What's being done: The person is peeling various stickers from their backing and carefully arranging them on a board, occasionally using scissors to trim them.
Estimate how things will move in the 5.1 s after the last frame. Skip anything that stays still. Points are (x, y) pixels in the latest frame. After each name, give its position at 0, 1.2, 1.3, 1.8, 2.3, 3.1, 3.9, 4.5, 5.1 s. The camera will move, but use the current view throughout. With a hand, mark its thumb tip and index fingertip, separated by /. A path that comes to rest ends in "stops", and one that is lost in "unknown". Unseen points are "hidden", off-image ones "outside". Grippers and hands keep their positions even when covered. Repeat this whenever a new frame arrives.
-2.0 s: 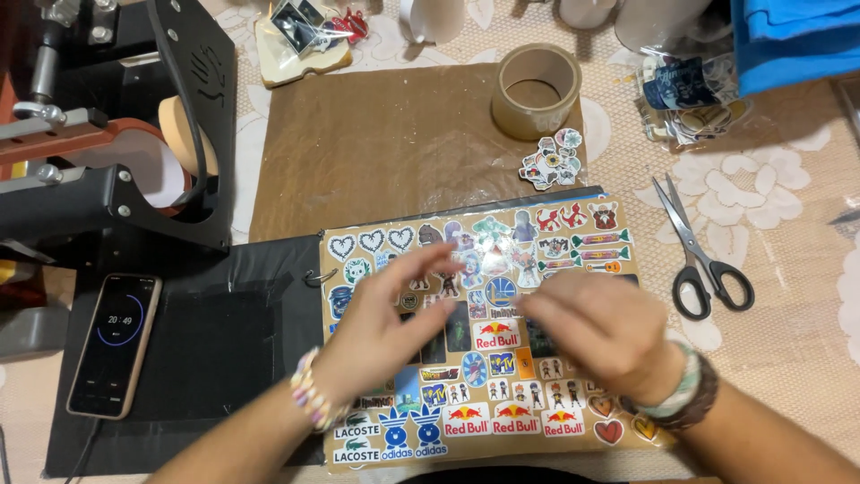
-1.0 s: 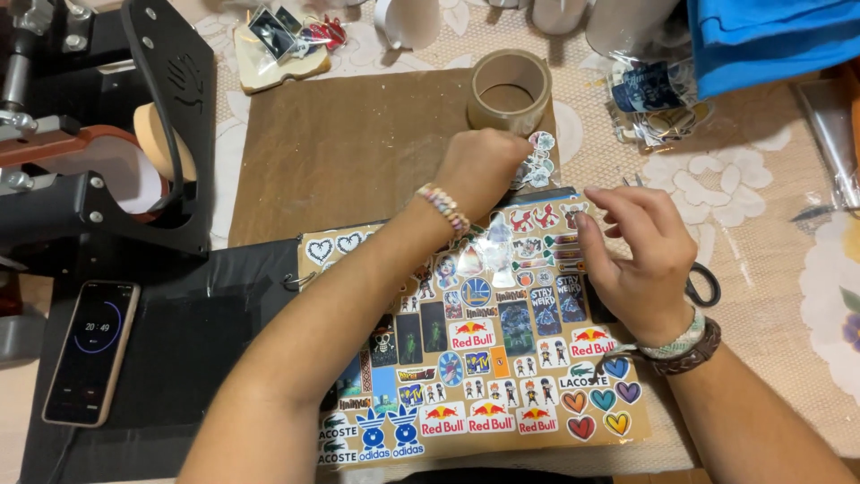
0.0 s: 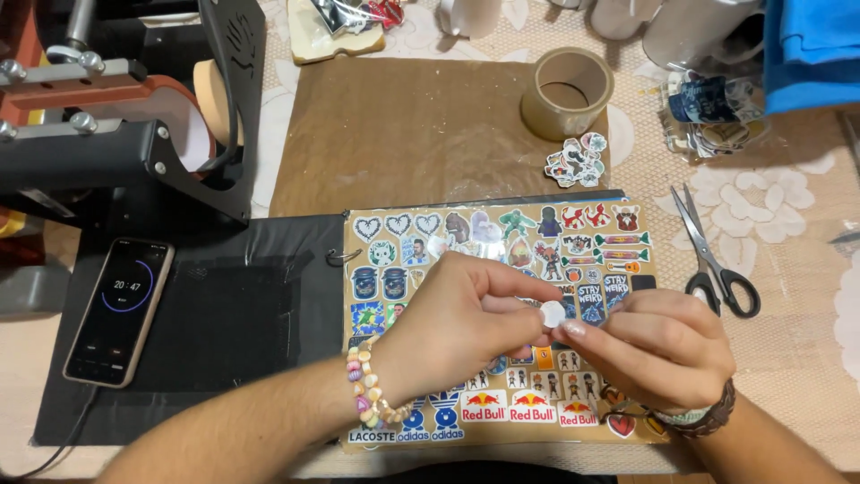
small round sunflower sticker: (552, 313) (550, 316) (548, 318) (544, 316) (538, 319) (472, 311) (623, 199) (646, 195) (631, 229)
left hand: (540, 323)/(565, 305) (540, 329)/(561, 319) (539, 331)/(557, 326) (538, 329)/(553, 338) (528, 330)/(549, 288) (456, 315)/(477, 264) (367, 249)/(348, 255) (359, 248)/(350, 240) (360, 247)/(354, 241)
right hand: (570, 328)/(577, 322) (592, 332)/(570, 328) (596, 336)/(564, 327) (569, 341)/(554, 322) (569, 319)/(566, 305) (500, 310)/(507, 303) (629, 208)/(630, 210) (653, 200)/(656, 204) (636, 231)/(643, 238)

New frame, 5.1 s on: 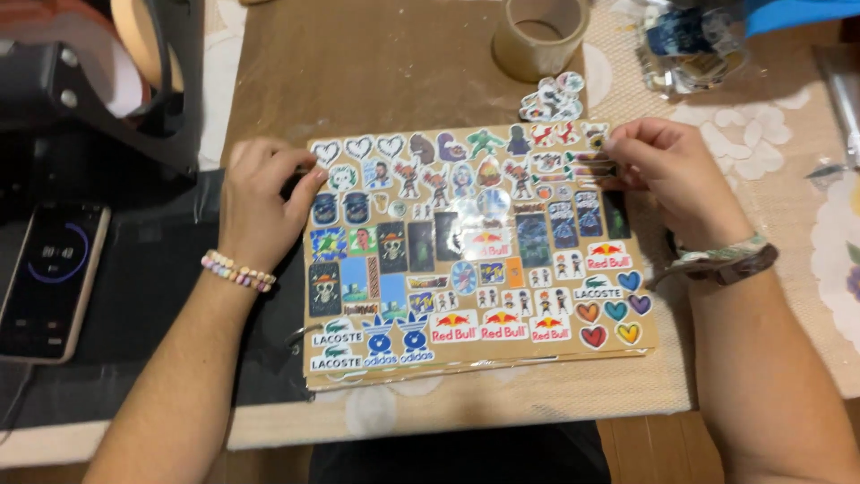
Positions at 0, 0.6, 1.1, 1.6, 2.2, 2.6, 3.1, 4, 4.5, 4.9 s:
small round sunflower sticker: (599, 142) (467, 357) (460, 346) (465, 347) (489, 295) (479, 268) (421, 268) (398, 250) stops
left hand: (321, 170)/(314, 164) (430, 368)/(453, 306) (433, 368)/(424, 339) (434, 365)/(423, 344) (435, 320)/(436, 316) (424, 284)/(419, 261) (417, 273)/(408, 271) (387, 253)/(384, 256) (381, 247)/(382, 252) (376, 246)/(381, 248)
right hand: (605, 147)/(612, 153) (483, 353)/(492, 364) (479, 348)/(478, 354) (479, 350)/(480, 355) (498, 293)/(508, 308) (487, 272)/(487, 277) (426, 272)/(435, 278) (449, 285)/(464, 276) (437, 279)/(455, 285) (437, 273)/(454, 282)

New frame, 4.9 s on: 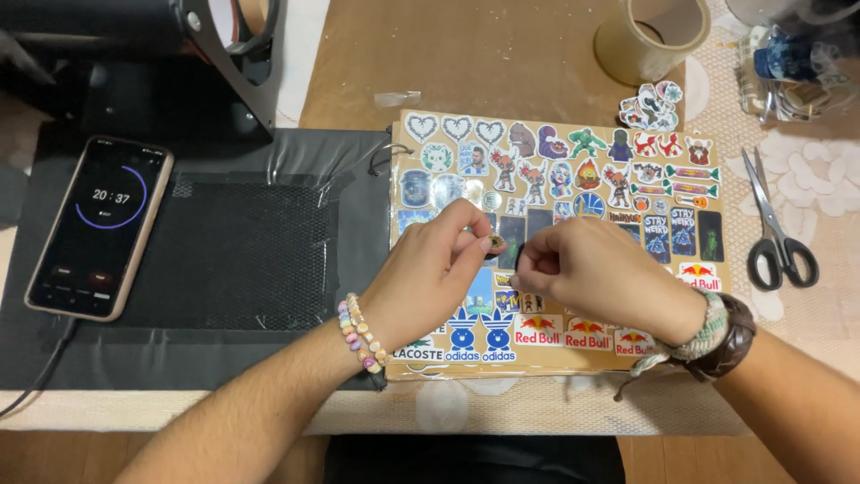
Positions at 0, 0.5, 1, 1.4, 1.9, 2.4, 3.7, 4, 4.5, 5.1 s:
right hand: (524, 278)/(543, 290) (524, 286)/(533, 291) (512, 280)/(534, 294) (515, 282)/(532, 254) (568, 257)/(572, 241) (559, 297)/(565, 277) (513, 296)/(525, 303) (516, 294)/(536, 302) (521, 296)/(532, 303) (513, 301)/(522, 302)

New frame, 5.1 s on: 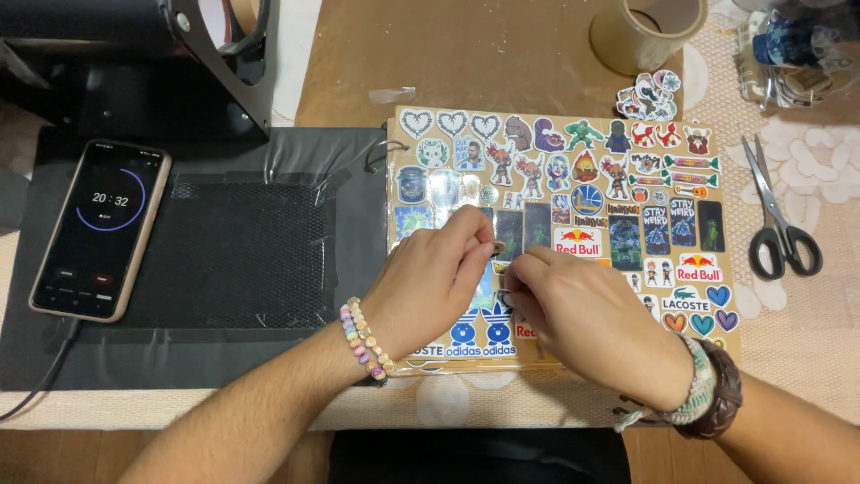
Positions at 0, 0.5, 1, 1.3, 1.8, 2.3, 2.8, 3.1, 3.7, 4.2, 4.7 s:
small round sunflower sticker: (497, 249) (499, 247) (498, 248) (497, 249) (497, 248) (518, 296) (514, 292) (516, 292) (514, 293) (514, 294) (525, 298)
left hand: (486, 247)/(482, 249) (486, 246)/(484, 246) (485, 248)/(482, 247) (484, 248)/(482, 248) (481, 244)/(488, 248) (501, 296)/(502, 291) (497, 291)/(499, 286) (498, 292)/(499, 285) (497, 291)/(499, 289) (500, 292)/(498, 288) (505, 299)/(515, 293)
right hand: (512, 294)/(521, 295) (520, 302)/(524, 300) (509, 287)/(522, 289) (512, 287)/(525, 289) (522, 263)/(527, 246) (544, 300)/(544, 294) (541, 293)/(542, 299) (535, 292)/(544, 303) (538, 295)/(545, 298) (535, 292)/(544, 266) (564, 282)/(567, 260)

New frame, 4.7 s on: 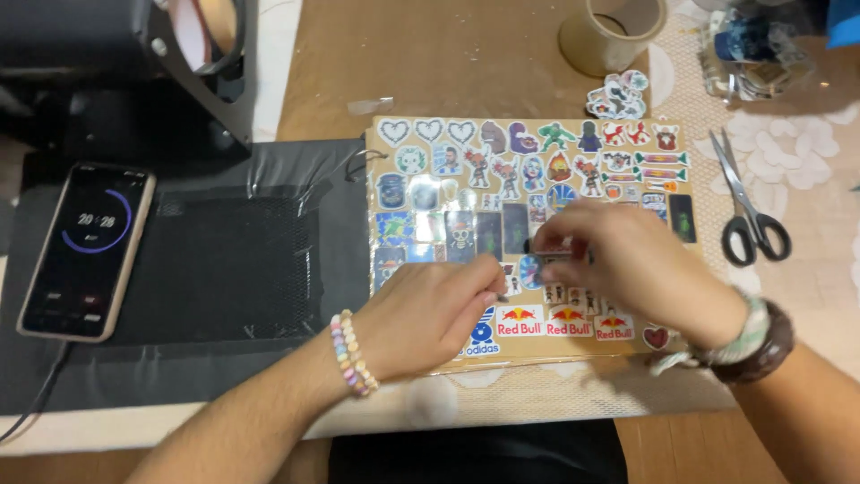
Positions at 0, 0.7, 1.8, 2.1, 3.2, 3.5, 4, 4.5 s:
small round sunflower sticker: (503, 297) hidden hidden hidden (527, 296) (525, 298) hidden hidden
left hand: (483, 299)/(494, 293) (492, 306)/(486, 305) (489, 302)/(497, 303) (495, 292)/(500, 291) (499, 314)/(490, 316) (504, 311)/(479, 318) (527, 382)/(548, 307) (550, 372)/(567, 295)
right hand: (542, 280)/(543, 259) (533, 285)/(538, 265) (536, 263)/(534, 258) (526, 256)/(525, 244) (533, 289)/(572, 313) (531, 296)/(548, 299) (741, 179)/(771, 184) (732, 123)/(749, 129)

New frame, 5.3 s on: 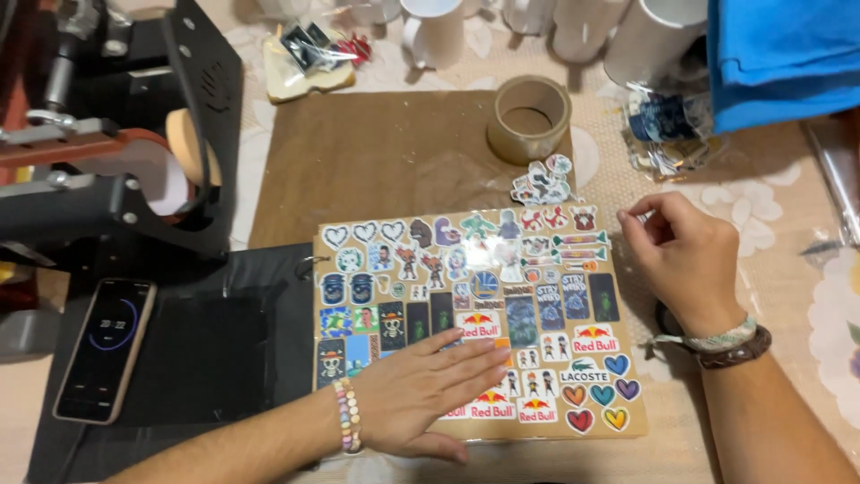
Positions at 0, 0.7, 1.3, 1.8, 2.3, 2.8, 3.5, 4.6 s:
strip of clear tape: hidden (37, 248) (37, 248) (33, 250) (29, 251) (28, 253) outside (460, 205)
left hand: (470, 459)/(504, 369) (212, 305)/(224, 298) (37, 299)/(24, 287) (37, 257)/(53, 280) (36, 259)/(57, 281) (49, 263)/(56, 271) (12, 272)/(11, 276) (422, 226)/(414, 234)
right hand: (626, 216)/(636, 217) (638, 207)/(645, 208) (643, 206)/(653, 215) (638, 213)/(650, 215) (631, 214)/(644, 213) (630, 214)/(643, 215) (628, 217)/(641, 215) (511, 235)/(514, 176)

